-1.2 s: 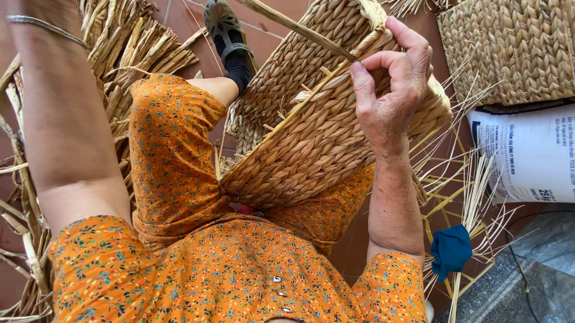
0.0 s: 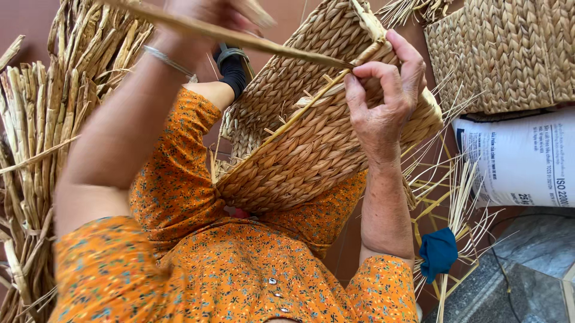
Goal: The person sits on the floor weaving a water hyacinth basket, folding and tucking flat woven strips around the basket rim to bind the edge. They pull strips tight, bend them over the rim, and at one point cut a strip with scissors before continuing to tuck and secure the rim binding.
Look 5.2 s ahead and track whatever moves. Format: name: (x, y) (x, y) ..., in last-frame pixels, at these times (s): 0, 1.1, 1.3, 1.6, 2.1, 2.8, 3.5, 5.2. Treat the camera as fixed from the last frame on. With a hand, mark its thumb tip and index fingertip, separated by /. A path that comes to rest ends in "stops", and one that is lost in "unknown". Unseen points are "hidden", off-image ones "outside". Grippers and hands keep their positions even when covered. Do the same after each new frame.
partly woven water hyacinth basket: (314, 126) (317, 129) (316, 129) (316, 132) (322, 130) (326, 134) (322, 136) (321, 123)
flat water hyacinth binding strip: (252, 41) (248, 74) (248, 75) (245, 81) (347, 115) (365, 172) (337, 111) hidden
left hand: outside (339, 66)/(346, 59) (341, 66)/(343, 67) (340, 62)/(346, 67) (344, 69)/(348, 70) (336, 83)/(343, 75) (340, 73)/(338, 65) unknown
right hand: (349, 76)/(358, 72) (356, 85)/(361, 83) (353, 83)/(357, 78) (347, 82)/(351, 80) (370, 174)/(374, 176) (399, 275)/(398, 270) (335, 133)/(346, 135) (338, 81)/(380, 39)

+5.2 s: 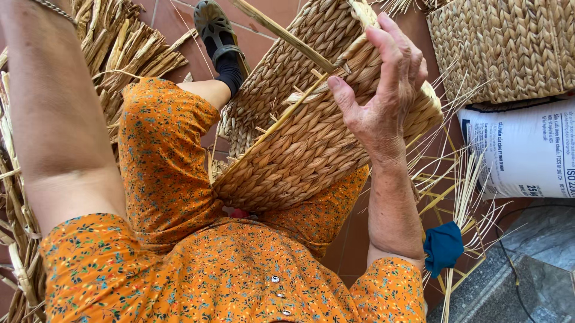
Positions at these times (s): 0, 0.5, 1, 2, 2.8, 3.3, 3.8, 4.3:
partly woven water hyacinth basket: (314, 121) (312, 121) (310, 122) (306, 116) (282, 105) (315, 112) (319, 126) (311, 112)
flat water hyacinth binding strip: hidden hidden hidden (235, 63) outside (375, 132) (356, 152) (330, 97)
right hand: (332, 77)/(372, 32) (331, 78)/(353, 69) (339, 73)/(356, 67) (339, 68)/(342, 67) (325, 45)/(332, 57) (428, 208)/(429, 214) (405, 245)/(414, 239) (328, 120)/(341, 119)

